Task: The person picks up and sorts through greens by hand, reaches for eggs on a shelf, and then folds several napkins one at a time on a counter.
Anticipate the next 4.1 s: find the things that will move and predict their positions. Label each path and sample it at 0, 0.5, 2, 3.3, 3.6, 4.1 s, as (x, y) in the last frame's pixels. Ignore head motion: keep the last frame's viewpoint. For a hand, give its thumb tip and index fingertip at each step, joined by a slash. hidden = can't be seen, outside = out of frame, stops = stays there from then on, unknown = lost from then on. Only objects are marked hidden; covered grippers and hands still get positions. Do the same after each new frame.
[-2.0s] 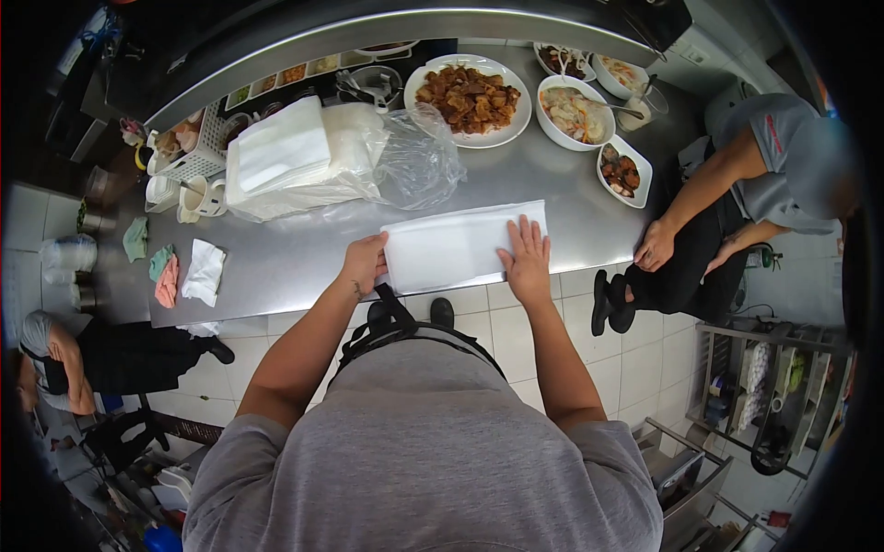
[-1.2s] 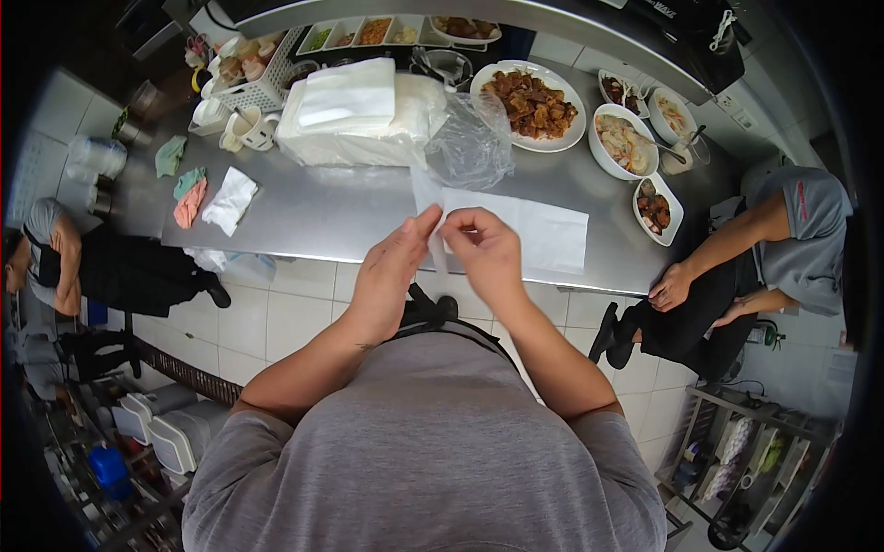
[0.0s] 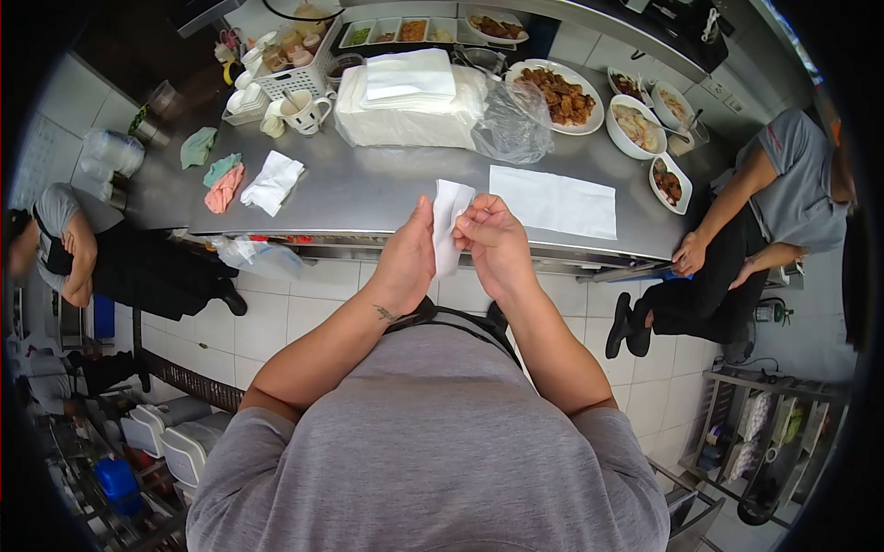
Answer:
white paper napkin: (449, 225) (568, 226) (543, 217) (548, 207) stops
left hand: (426, 194)/(465, 207) (583, 233)/(581, 207) (498, 198)/(496, 195) (474, 113)/(465, 98) (397, 82)/(371, 83) (384, 72)/(368, 57)
right hand: (463, 218)/(475, 205) (614, 215)/(606, 194) (606, 222)/(617, 210) (595, 212)/(596, 194) (592, 209)/(596, 186) (580, 190)/(582, 163)

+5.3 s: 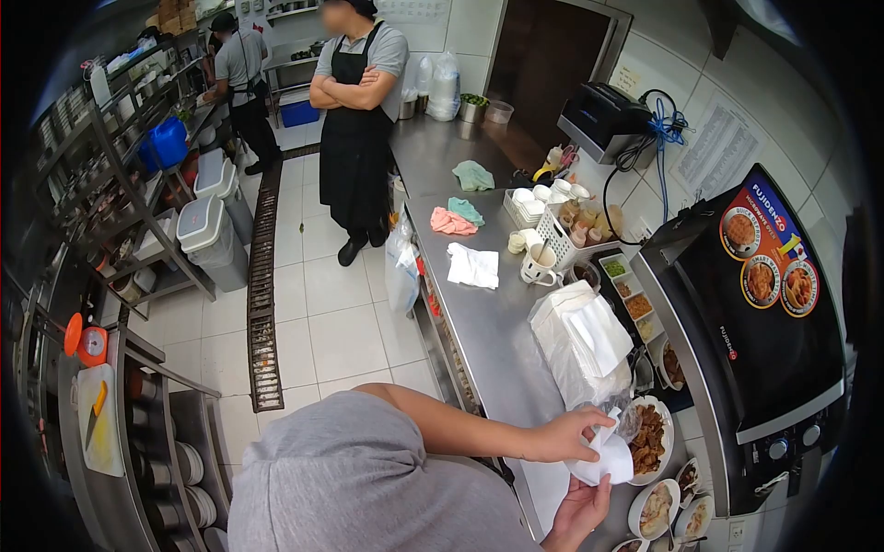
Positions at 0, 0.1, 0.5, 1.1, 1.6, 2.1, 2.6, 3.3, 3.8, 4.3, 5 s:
white paper napkin: (604, 455) (599, 459) (608, 442) (542, 458) (600, 508) (605, 511) (587, 504) (617, 507) stops
white paper napkin: hidden hidden hidden (604, 338) (604, 338) (604, 338) (604, 338) (604, 338) (606, 334) (606, 339) (594, 462)
left hand: (594, 457)/(614, 428) (589, 454)/(613, 423) (579, 421)/(591, 390) (515, 438)/(519, 442) (552, 496)/(570, 489) (566, 474)/(567, 470) (551, 450)/(546, 448) (586, 440)/(591, 431) (615, 357)/(609, 344) (607, 347)/(603, 348) (593, 429)/(591, 435)
right hand: (610, 477)/(606, 458) (608, 477)/(607, 459) (600, 469)/(628, 456) (569, 520)/(571, 510) (555, 513)/(572, 498) (575, 530)/(578, 526) (571, 539)/(574, 542) (567, 515)/(589, 513) (556, 508)/(577, 505) (556, 508)/(576, 504) (600, 484)/(593, 470)

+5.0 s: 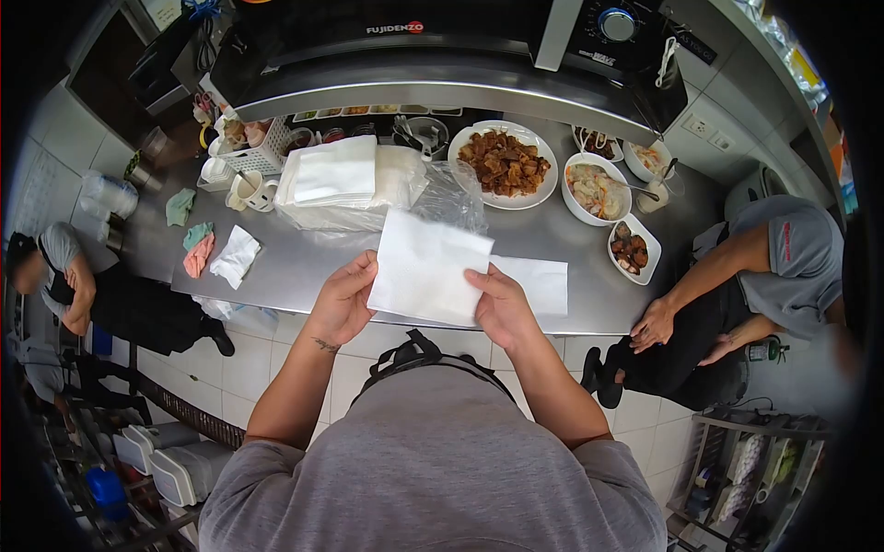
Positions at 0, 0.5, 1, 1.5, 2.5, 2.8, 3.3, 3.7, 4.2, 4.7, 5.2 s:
white paper napkin: (430, 269) (427, 274) (429, 296) (456, 287) (492, 284) (494, 284) stops
white paper napkin: hidden hidden hidden hidden hidden hidden (364, 261) (434, 272) (447, 276) (460, 282) (458, 303)
left hand: (376, 259)/(387, 262) (401, 275)/(418, 243) (398, 277)/(439, 263) (427, 278)/(439, 278) (432, 280)/(431, 275) (434, 281)/(434, 276) (360, 266)/(366, 266) (456, 309)/(441, 265) (432, 268)/(467, 289) (454, 288)/(478, 293) (463, 295)/(465, 292)
right hand: (470, 270)/(460, 259) (438, 286)/(437, 274) (451, 288)/(441, 290) (510, 274)/(502, 274) (565, 290)/(570, 275) (565, 291)/(568, 274) (515, 290)/(521, 273) (454, 291)/(452, 289) (455, 293)/(449, 296) (470, 288)/(466, 292) (477, 286)/(473, 293)

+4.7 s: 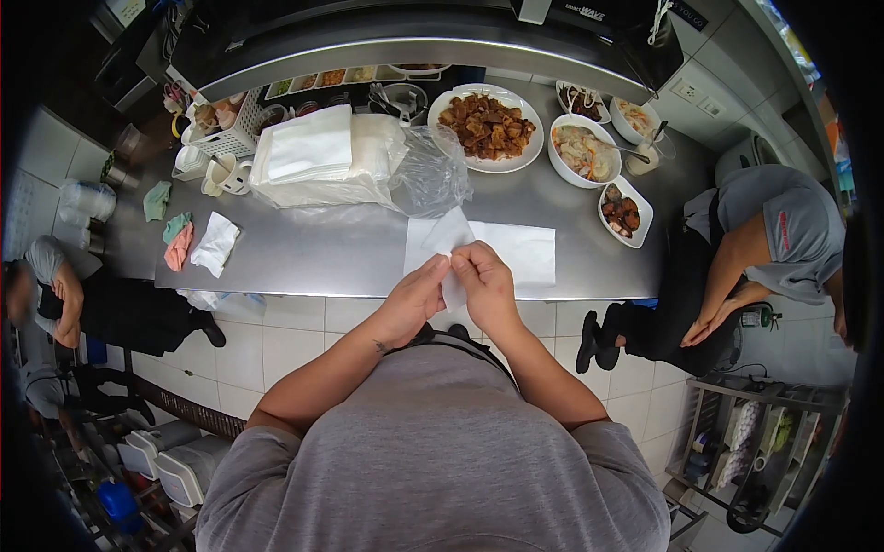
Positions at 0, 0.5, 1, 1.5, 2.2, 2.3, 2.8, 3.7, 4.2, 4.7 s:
white paper napkin: (446, 251) (445, 272) (396, 268) (379, 268) (443, 248) (463, 237) (491, 252) stops
left hand: (440, 257)/(467, 262) (450, 264)/(452, 261) (424, 276)/(411, 258) (398, 266)/(394, 266) (419, 244)/(410, 232) (409, 238)/(398, 229) (429, 263)/(420, 255) (474, 259)/(462, 219) (400, 260)/(410, 283) (322, 192)/(341, 185)
right hand: (457, 257)/(453, 261) (464, 254)/(461, 262) (466, 268)/(472, 257) (453, 262)/(454, 257) (478, 244)/(479, 245) (534, 241)/(537, 238) (558, 281)/(568, 268) (548, 266)/(566, 252) (619, 285)/(621, 273) (610, 325)/(601, 331)

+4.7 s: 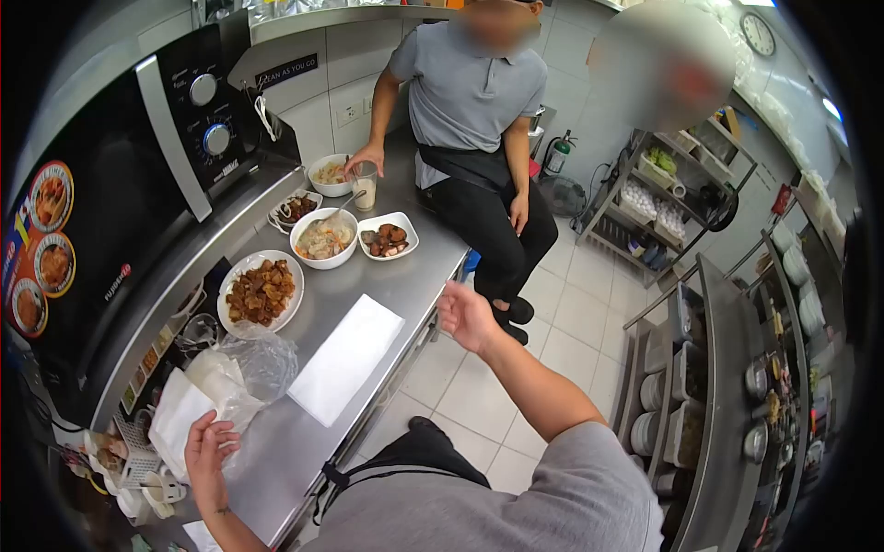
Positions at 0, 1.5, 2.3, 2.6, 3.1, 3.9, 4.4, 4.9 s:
white paper napkin: (180, 418) (179, 419) (178, 413) (183, 399) (174, 413) (174, 409) (176, 498) (268, 409)
left hand: (210, 426)/(216, 414) (190, 373)/(175, 383) (186, 381)/(187, 383) (179, 388)/(176, 391) (162, 408)/(168, 408) (161, 420)/(168, 419) (146, 509)/(141, 486) (244, 415)/(235, 393)
right hand: (435, 303)/(436, 313) (281, 429)/(276, 414) (261, 447)/(259, 433) (230, 426)/(223, 414) (167, 405)/(173, 401) (174, 405)/(175, 397) (176, 458)/(168, 449) (269, 408)/(264, 405)

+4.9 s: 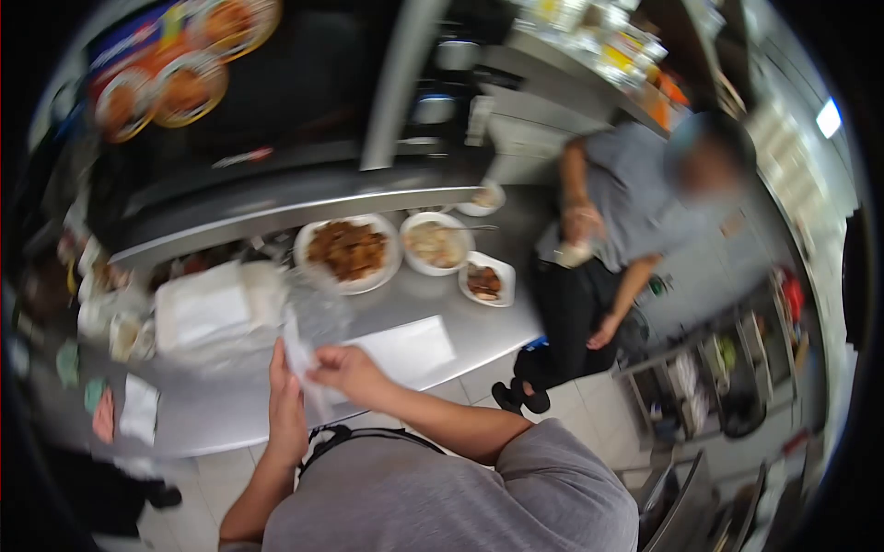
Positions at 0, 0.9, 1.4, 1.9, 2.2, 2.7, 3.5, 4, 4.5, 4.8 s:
white paper napkin: (305, 370) (408, 387) (367, 407) (358, 402) (368, 390) (388, 346) (366, 365) (380, 358) stops
left hand: (289, 371)/(289, 341) (382, 368)/(412, 357) (341, 381)/(376, 381) (329, 376)/(361, 369) (346, 368)/(375, 366) (348, 369)/(350, 372) (338, 364)/(351, 356) (315, 362)/(322, 363) (318, 361)/(320, 368) (322, 367)/(315, 359)
right hand: (310, 373)/(304, 365) (416, 380)/(412, 384) (371, 390)/(367, 398) (361, 397)/(360, 400) (373, 388)/(370, 394) (428, 344)/(424, 348) (393, 384)/(393, 335) (440, 346)/(442, 324) (453, 358)/(447, 344) (452, 358)/(445, 346)

